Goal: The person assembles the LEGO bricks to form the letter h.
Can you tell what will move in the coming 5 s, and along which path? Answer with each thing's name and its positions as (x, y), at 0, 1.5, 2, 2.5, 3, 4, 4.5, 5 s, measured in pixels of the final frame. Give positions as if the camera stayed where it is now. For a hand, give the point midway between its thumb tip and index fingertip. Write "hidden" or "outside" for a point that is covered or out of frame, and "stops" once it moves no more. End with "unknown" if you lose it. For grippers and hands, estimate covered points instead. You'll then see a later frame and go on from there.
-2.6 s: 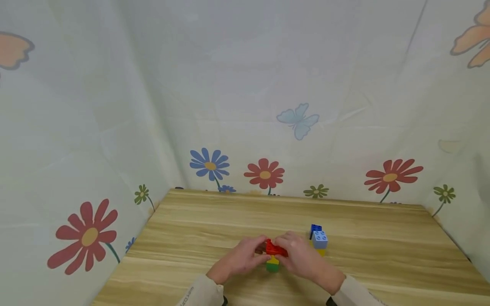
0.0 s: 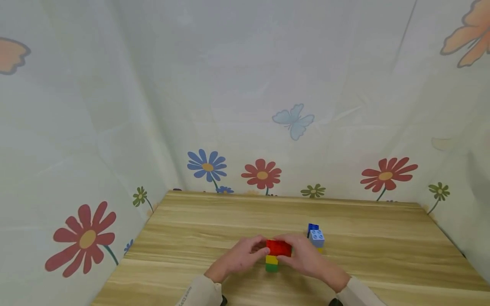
yellow and green brick stack: (272, 263) (272, 265) (272, 265) (272, 265) (273, 268) (274, 275) (276, 274) (278, 274)
light blue and yellow brick stack: (317, 241) (316, 242) (315, 244) (313, 251) (310, 261) (298, 266) stops
left hand: (266, 244) (274, 245) (274, 245) (276, 246) (281, 248) (284, 253) stops
right hand: (270, 245) (311, 235) (307, 241) (305, 248) (302, 259) (290, 263) stops

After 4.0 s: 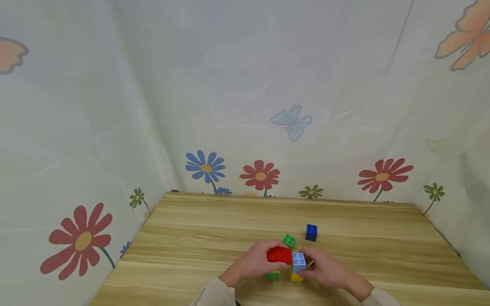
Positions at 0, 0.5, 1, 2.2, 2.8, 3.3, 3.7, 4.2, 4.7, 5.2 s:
right hand: (289, 263) (286, 264) (286, 264) (286, 263) (286, 265) (294, 260) (306, 245) (308, 228) (305, 228) (304, 231)

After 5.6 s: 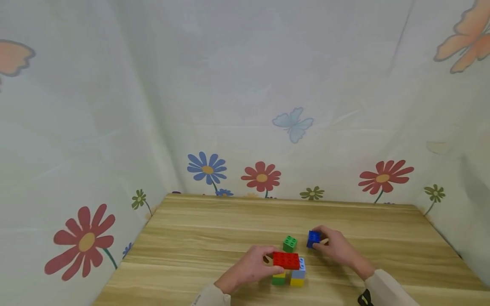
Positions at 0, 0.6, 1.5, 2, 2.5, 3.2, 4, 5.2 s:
dark blue brick: (314, 239) (308, 247) (292, 252) (279, 253) stops
right hand: (305, 235) (298, 242) (284, 247) (272, 250) (269, 246) (270, 249) stops

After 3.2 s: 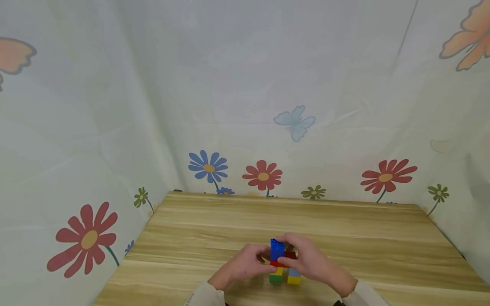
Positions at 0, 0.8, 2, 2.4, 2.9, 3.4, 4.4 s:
right hand: (270, 248) (269, 250) (270, 251) (269, 250) (285, 237) (288, 234) (282, 240)

